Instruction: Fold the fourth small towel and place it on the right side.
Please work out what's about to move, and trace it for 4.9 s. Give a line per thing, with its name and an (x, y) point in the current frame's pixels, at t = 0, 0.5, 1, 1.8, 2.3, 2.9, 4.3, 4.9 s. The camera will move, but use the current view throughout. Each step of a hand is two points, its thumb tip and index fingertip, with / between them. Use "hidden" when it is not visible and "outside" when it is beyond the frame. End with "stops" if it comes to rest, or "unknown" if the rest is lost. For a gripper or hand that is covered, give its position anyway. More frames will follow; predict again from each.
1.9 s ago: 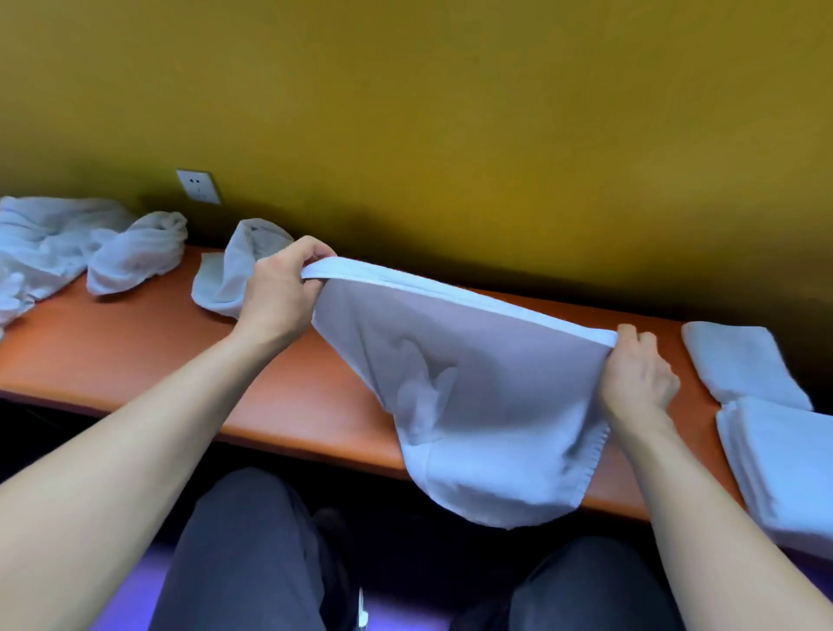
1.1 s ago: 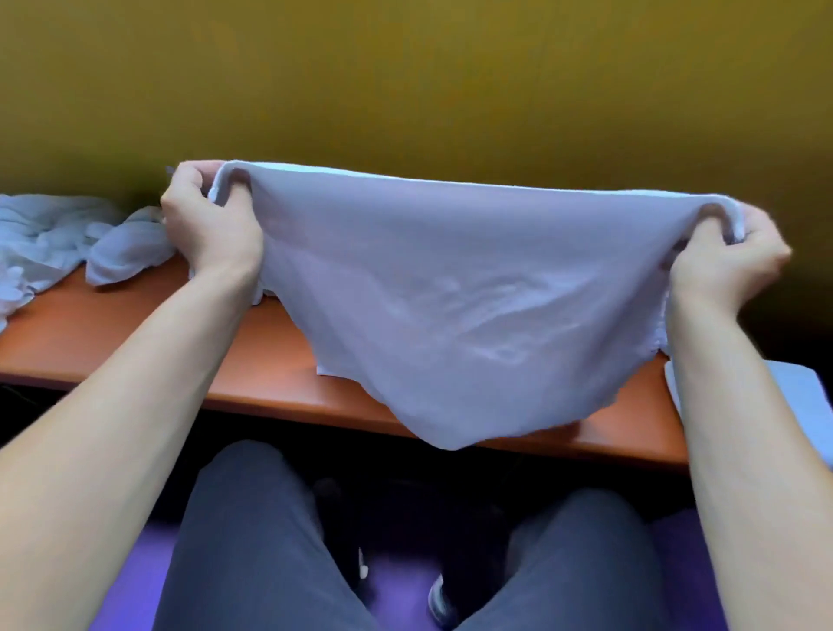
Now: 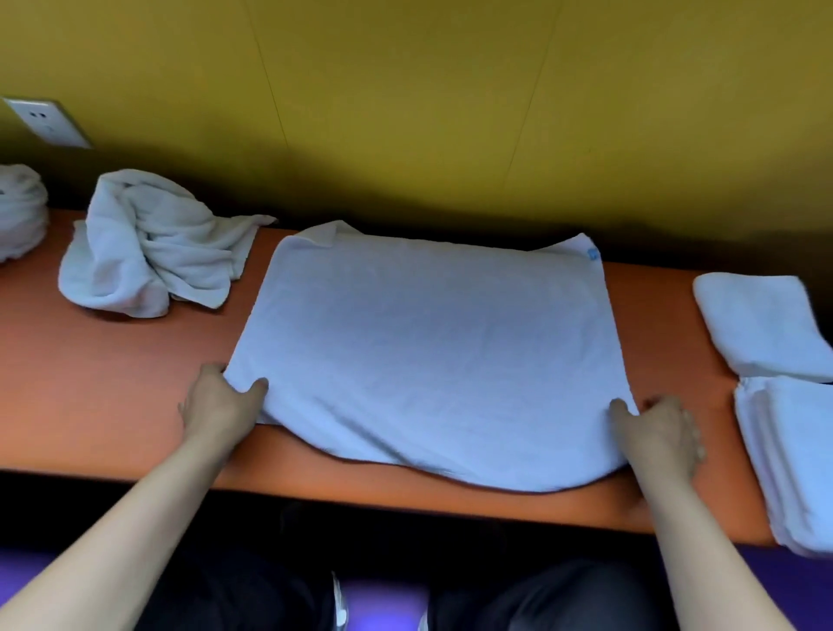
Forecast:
small white towel: (436, 351) (437, 410) (441, 424) (443, 361) (443, 359) (441, 336) (434, 364) (419, 410)
left hand: (264, 381)/(237, 376) (203, 448)/(194, 454) (156, 467)/(163, 455) (267, 333)/(260, 335) (254, 297)/(261, 275) (319, 310)/(317, 282) (477, 541)/(496, 502) (426, 542)/(420, 572)
right hand: (612, 403)/(642, 411) (692, 474)/(692, 470) (710, 481)/(717, 475) (608, 311)/(604, 317) (600, 307)/(605, 320) (592, 336)/(609, 320) (538, 448)/(519, 430) (573, 520)/(577, 520)

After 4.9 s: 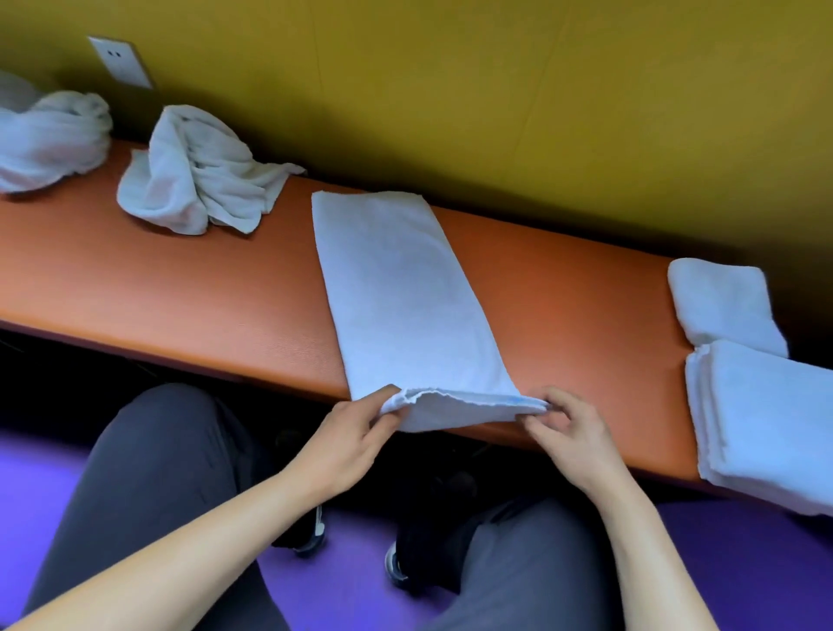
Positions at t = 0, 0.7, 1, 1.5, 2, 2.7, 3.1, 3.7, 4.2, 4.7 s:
small white towel: (410, 312) (410, 340) (401, 318) (390, 321) (404, 321) (414, 323) (413, 331) (437, 329) (596, 292) (719, 298)
left hand: (402, 408)/(394, 424) (316, 280)/(325, 304) (312, 226)/(309, 250) (361, 359)/(356, 335) (321, 371)/(340, 356) (350, 263)/(331, 244) (340, 287)/(325, 295) (398, 307)/(381, 291) (589, 284)/(579, 256) (711, 284)/(678, 245)
right hand: (525, 421)/(528, 419) (438, 250)/(450, 235) (416, 217)/(422, 207) (422, 298)/(412, 283) (442, 400)/(421, 365) (457, 295)/(462, 294) (481, 308)/(500, 324) (497, 328)/(505, 327) (708, 281)/(716, 292) (831, 288)/outside

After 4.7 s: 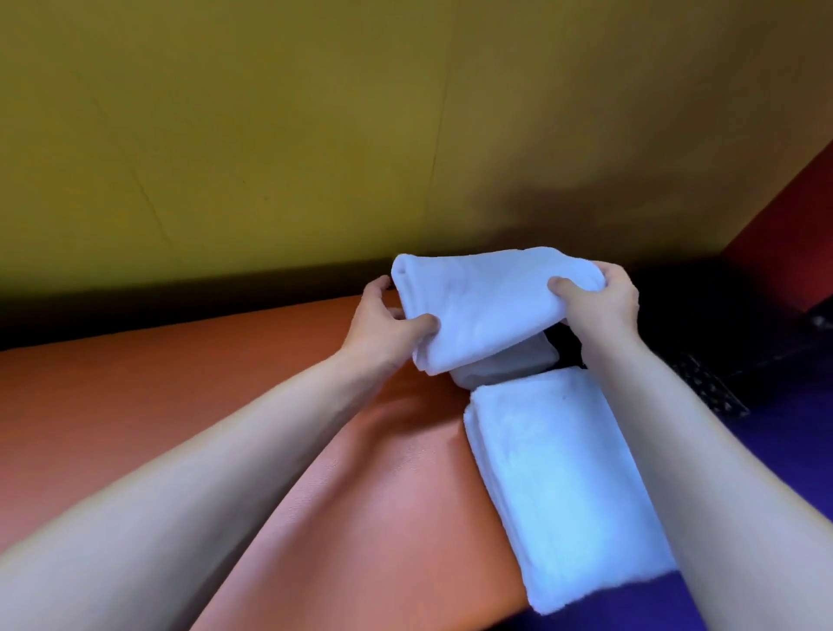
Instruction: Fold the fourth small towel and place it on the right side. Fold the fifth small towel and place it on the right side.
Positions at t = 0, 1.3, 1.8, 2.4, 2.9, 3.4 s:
left hand: (435, 326)/(395, 281) (207, 417)/(222, 371) outside outside outside outside
right hand: (554, 278)/(576, 263) (296, 388)/(301, 337) outside outside outside outside

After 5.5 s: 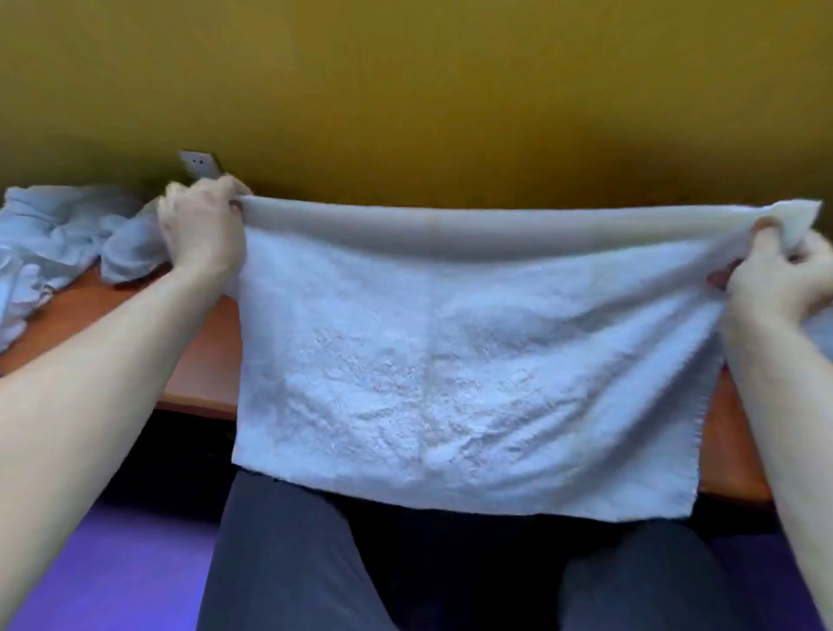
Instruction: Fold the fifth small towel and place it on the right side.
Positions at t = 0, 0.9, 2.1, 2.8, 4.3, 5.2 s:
stained white towel: (475, 358) (454, 331) (466, 328) (483, 338) (321, 315) (341, 334)
left hand: (219, 203)/(238, 199) (351, 285)/(353, 276) (412, 327)/(404, 299) (585, 458)/(607, 451) (252, 355)/(269, 356) (248, 401)/(245, 412)
right hand: (762, 204)/(744, 232) (576, 298)/(587, 279) (553, 320)/(563, 300) (615, 295)/(627, 300) (351, 198)/(354, 194) (430, 468)/(413, 407)

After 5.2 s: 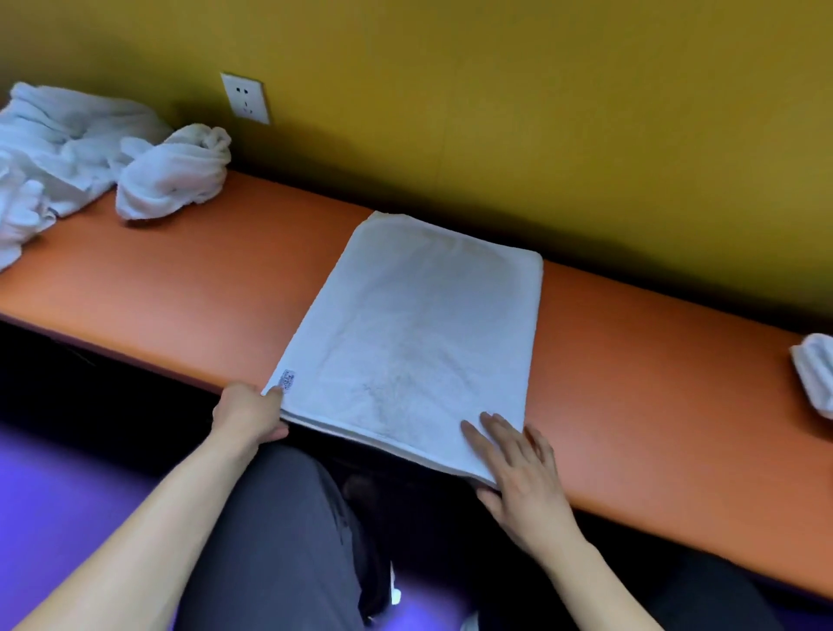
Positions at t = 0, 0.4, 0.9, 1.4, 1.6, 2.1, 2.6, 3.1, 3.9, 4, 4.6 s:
stained white towel: (416, 338) (433, 342) (457, 376) (451, 374) (449, 373) (435, 373) (466, 381) (470, 370) (475, 403) (474, 397) (462, 392)
left hand: (275, 390)/(271, 403) (294, 424)/(323, 418) (345, 442)/(354, 435) (375, 286)/(378, 292) (381, 265)/(380, 276) (474, 378)/(475, 360) (473, 400)/(491, 370) (462, 525)/(483, 462) (490, 380)/(479, 388) (494, 357)/(475, 367) (451, 363)/(433, 362)
right hand: (478, 503)/(468, 428) (564, 487)/(557, 456) (658, 466)/(661, 459) (601, 307)/(599, 316) (587, 292)/(582, 305) (531, 339)/(522, 317) (564, 453)/(571, 431) (550, 468)/(572, 433) (609, 414)/(609, 428) (605, 386)/(611, 410) (591, 386)/(596, 409)

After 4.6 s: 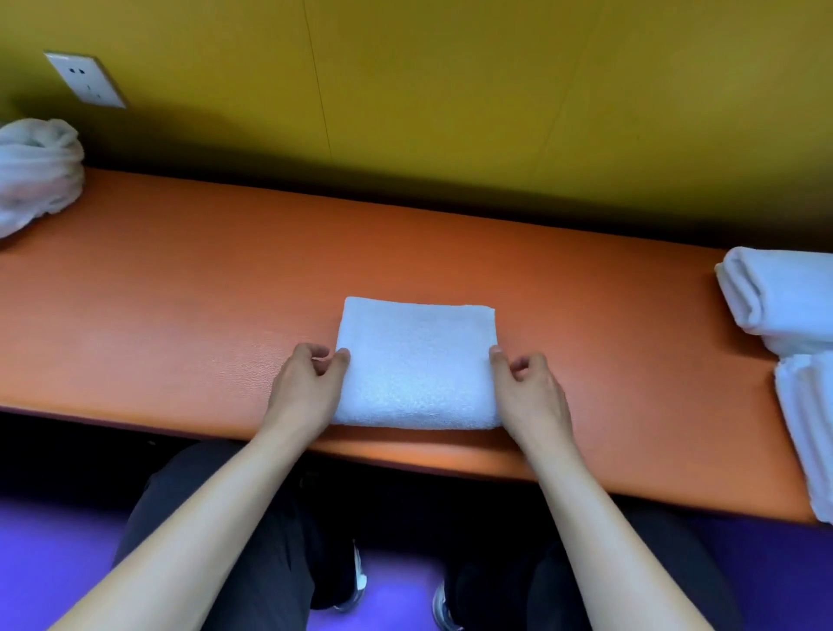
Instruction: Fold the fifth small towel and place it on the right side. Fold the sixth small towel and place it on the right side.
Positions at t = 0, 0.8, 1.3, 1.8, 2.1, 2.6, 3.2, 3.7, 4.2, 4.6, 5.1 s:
stained white towel: (416, 364) (482, 366) (671, 299) (700, 298) (696, 296) (720, 284) (720, 284) hidden hidden hidden hidden
crumpled white towel: (38, 173) (38, 173) (38, 173) (38, 173) (38, 173) (38, 173) (38, 173) (38, 173) (38, 173) (57, 205) (241, 296)
left hand: (341, 350)/(328, 350) (507, 363)/(503, 347) outside/(800, 245) (808, 297)/(813, 265) (815, 299)/(815, 274) (697, 319)/(679, 286) (189, 344)/(184, 307) outside (4, 216)/outside (60, 239)/(75, 239) (242, 358)/(250, 336)
right hand: (497, 347)/(509, 369) (655, 393)/(640, 399) outside outside outside (745, 305)/(740, 259) (312, 304)/(293, 251) (92, 266)/(71, 232) (147, 261)/(137, 231) (162, 275)/(155, 244) (294, 324)/(289, 298)

